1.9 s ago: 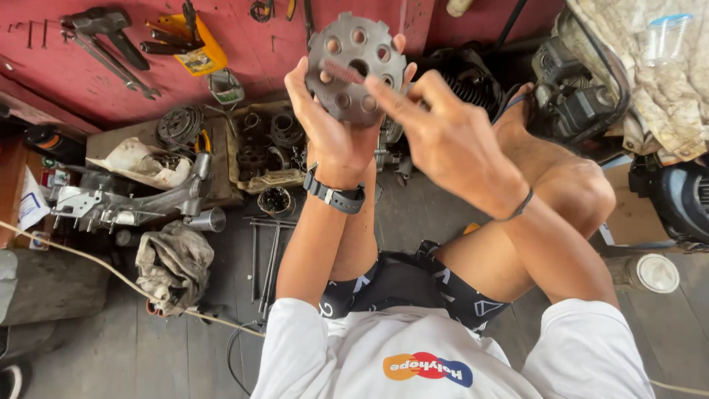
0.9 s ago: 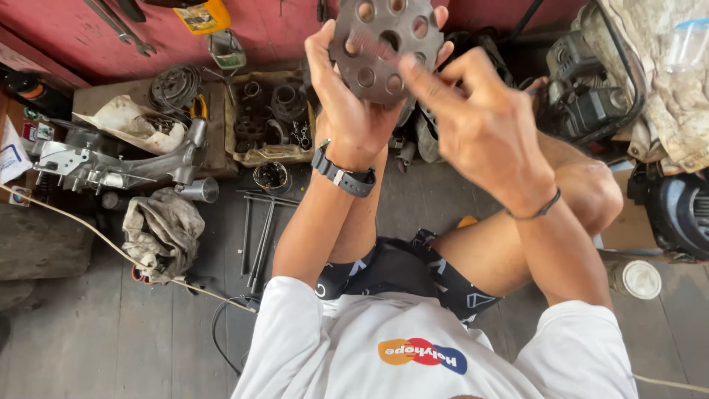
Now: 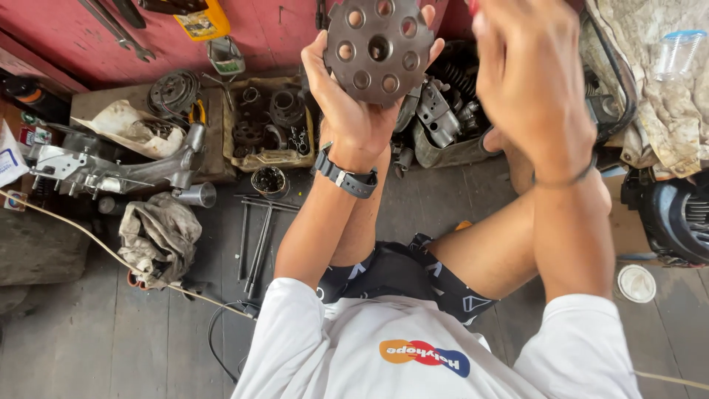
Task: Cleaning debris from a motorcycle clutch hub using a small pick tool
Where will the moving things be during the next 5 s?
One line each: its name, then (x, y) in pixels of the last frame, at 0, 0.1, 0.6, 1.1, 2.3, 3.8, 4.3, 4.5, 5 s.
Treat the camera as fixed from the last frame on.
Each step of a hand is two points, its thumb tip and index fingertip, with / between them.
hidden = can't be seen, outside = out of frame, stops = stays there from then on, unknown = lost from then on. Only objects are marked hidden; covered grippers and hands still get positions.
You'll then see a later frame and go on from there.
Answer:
small red-handled brush: (473, 7) (459, 11) (394, 32) (422, 44) (418, 48) (414, 65) (404, 82) (429, 58) (397, 109)
left hand: (326, 32)/outside (331, 27)/outside (330, 33)/(368, 28) (328, 33)/(376, 15) (335, 27)/outside (338, 25)/(404, 1) (336, 30)/(395, 2) (331, 33)/outside (315, 34)/outside
right hand: (480, 5)/(488, 43) outside/(483, 16) (420, 59)/(390, 20) (446, 72)/(419, 33) (439, 75)/(415, 39) (436, 88)/(412, 58) (425, 105)/(401, 72) (451, 83)/(426, 55) (418, 130)/(393, 105)

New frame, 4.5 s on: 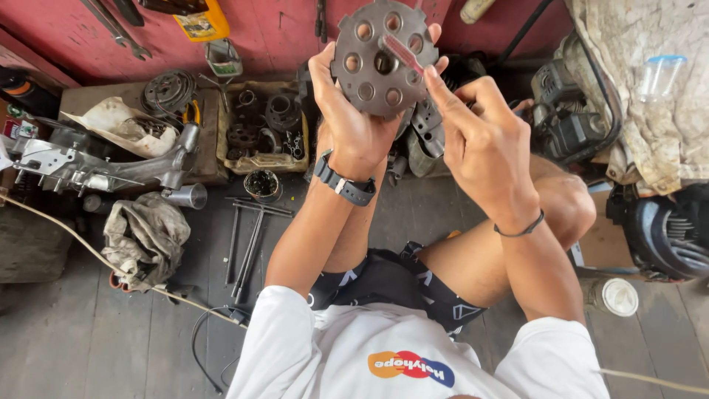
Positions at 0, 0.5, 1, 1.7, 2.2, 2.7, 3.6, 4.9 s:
round metal clutch hub with holes: (384, 60) (374, 58) (373, 57) (357, 63) (372, 64) (376, 67) (390, 74) (398, 69)
small red-handled brush: (431, 74) (398, 122) (417, 117) (387, 128) (419, 99) (403, 97) (426, 61) (401, 86)
left hand: (337, 45)/(392, 11) (320, 46)/(371, 7) (323, 46)/(377, 5) (303, 53)/(356, 11) (317, 53)/(368, 13) (324, 54)/(386, 19) (334, 59)/(386, 39) (339, 56)/(388, 54)
right hand: (452, 99)/(429, 71) (418, 144)/(394, 118) (437, 144)/(415, 111) (412, 148)/(385, 125) (440, 122)/(420, 97) (425, 117)/(402, 94) (457, 91)/(423, 55) (422, 108)/(397, 83)

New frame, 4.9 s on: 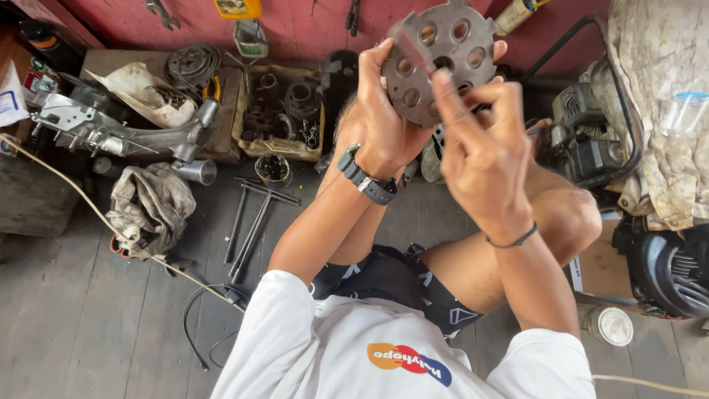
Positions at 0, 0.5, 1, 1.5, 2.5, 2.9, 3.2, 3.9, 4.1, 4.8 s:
round metal clutch hub with holes: (440, 63) (439, 66) (431, 66) (431, 67) (436, 69) (438, 70) (439, 71) (439, 75) (439, 75) (424, 116)
small red-handled brush: (442, 81) (476, 62) (468, 69) (445, 88) (481, 65) (444, 89) (439, 90) (468, 78) (446, 98) (460, 114)
left hand: (383, 43)/(433, 47) (386, 38)/(442, 43) (379, 39)/(440, 28) (376, 40)/(433, 34) (381, 41)/(445, 34) (381, 46)/(427, 55) (383, 46)/(436, 43) (384, 45)/(435, 52) (380, 48)/(426, 53) (383, 86)/(444, 54)
right hand: (458, 106)/(440, 77) (493, 91)/(477, 57) (479, 92)/(468, 67) (461, 109)/(447, 82) (491, 90)/(485, 60) (458, 110)/(445, 84) (456, 109)/(439, 84) (483, 99)/(471, 70) (461, 117)/(446, 93) (477, 132)/(462, 108)

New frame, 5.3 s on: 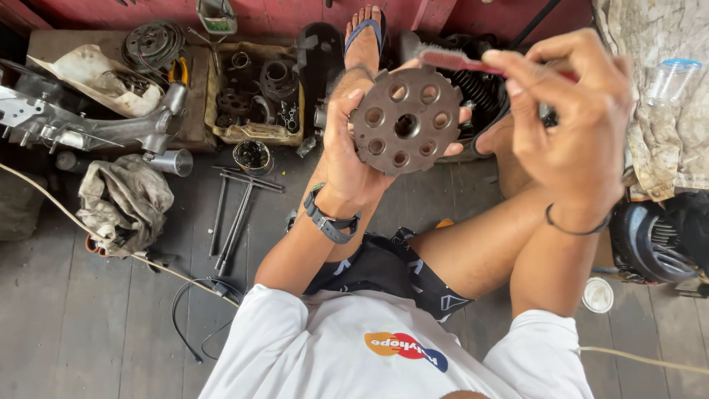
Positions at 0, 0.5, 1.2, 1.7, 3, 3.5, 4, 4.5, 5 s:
round metal clutch hub with holes: (405, 122) (409, 131) (407, 138) (406, 140) (389, 143) (377, 148) (382, 148) (377, 150) (353, 151)
small red-handled brush: (496, 68) (464, 72) (456, 85) (441, 98) (415, 108) (407, 115) (431, 96) (410, 116) (410, 87)
left hand: (362, 89)/(422, 67) (367, 105)/(430, 70) (354, 120)/(418, 77) (361, 118)/(413, 85) (348, 127)/(399, 86) (331, 135)/(379, 95) (321, 144)/(388, 92) (331, 140)/(382, 100) (304, 149)/(341, 100)
right hand: (512, 70)/(492, 51) (459, 29)/(488, 53) (459, 34)/(491, 68) (443, 50)/(475, 79) (412, 59)/(453, 88) (413, 56)/(446, 85) (439, 40)/(471, 74) (411, 67)/(444, 96) (429, 30)/(450, 69)

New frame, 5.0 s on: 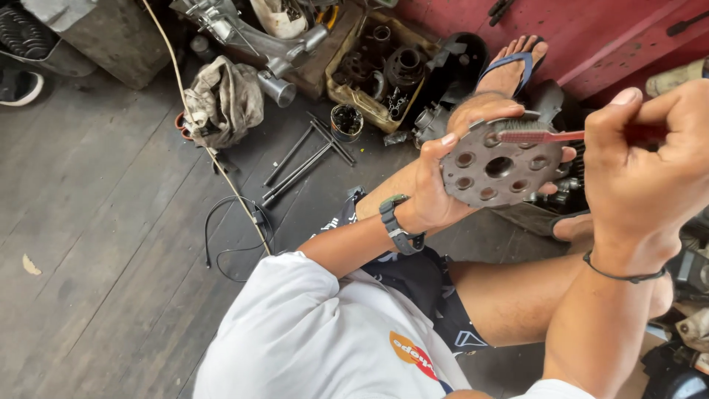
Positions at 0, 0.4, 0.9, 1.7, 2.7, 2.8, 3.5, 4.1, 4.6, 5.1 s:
round metal clutch hub with holes: (500, 164) (503, 164) (516, 166) (510, 167) (515, 170) (509, 171) (514, 172) (521, 176) (523, 172) (516, 171)
small red-handled brush: (582, 135) (557, 145) (590, 138) (572, 145) (576, 146) (535, 159) (564, 148) (573, 153) (573, 154) (568, 160)
left hand: (456, 138)/(519, 113) (456, 134)/(523, 114) (460, 141)/(544, 113) (469, 140)/(537, 122) (477, 140)/(543, 125) (474, 138)/(538, 125) (479, 140)/(546, 126) (491, 139)/(557, 128) (483, 141)/(553, 128) (483, 138)/(553, 125)
right hand: (640, 92)/(641, 139) (604, 98)/(607, 140) (648, 96)/(642, 139) (627, 100)/(630, 138) (630, 101)/(633, 142) (568, 111)/(586, 154) (625, 100)/(632, 141) (618, 105)/(628, 143) (624, 107)/(633, 152) (618, 114)/(627, 162)

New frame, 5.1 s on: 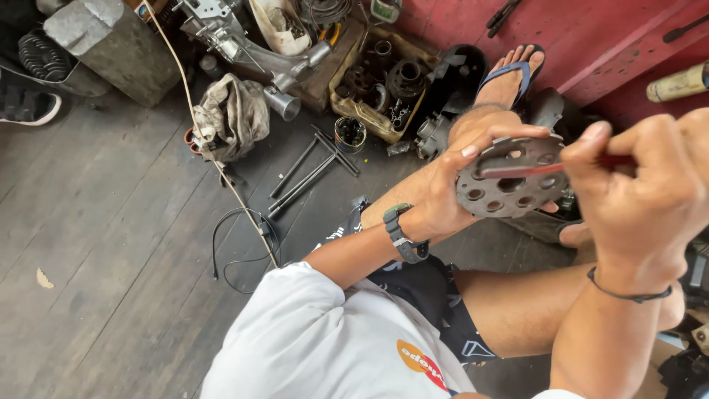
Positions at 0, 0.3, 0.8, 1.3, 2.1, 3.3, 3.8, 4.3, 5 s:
round metal clutch hub with holes: (510, 177) (509, 176) (504, 164) (486, 134) (488, 139) (479, 140) (484, 141) stops
small red-handled brush: (562, 166) (560, 171) (532, 183) (570, 168) (556, 174) (551, 173) (539, 179) (582, 164) (563, 171)
left hand: (477, 146)/(544, 132) (471, 146)/(539, 130) (460, 135)/(523, 118) (438, 110)/(493, 80) (435, 119)/(486, 88) (429, 120)/(479, 91) (431, 119)/(484, 90) (435, 122)/(488, 89) (437, 119)/(484, 84)
right hand: (608, 121)/(618, 167) (604, 125)/(615, 173) (551, 138)/(565, 176) (607, 132)/(619, 162) (585, 134)/(600, 168) (574, 134)/(592, 162) (562, 145)/(579, 170) (621, 129)/(633, 166) (597, 136)/(611, 163)

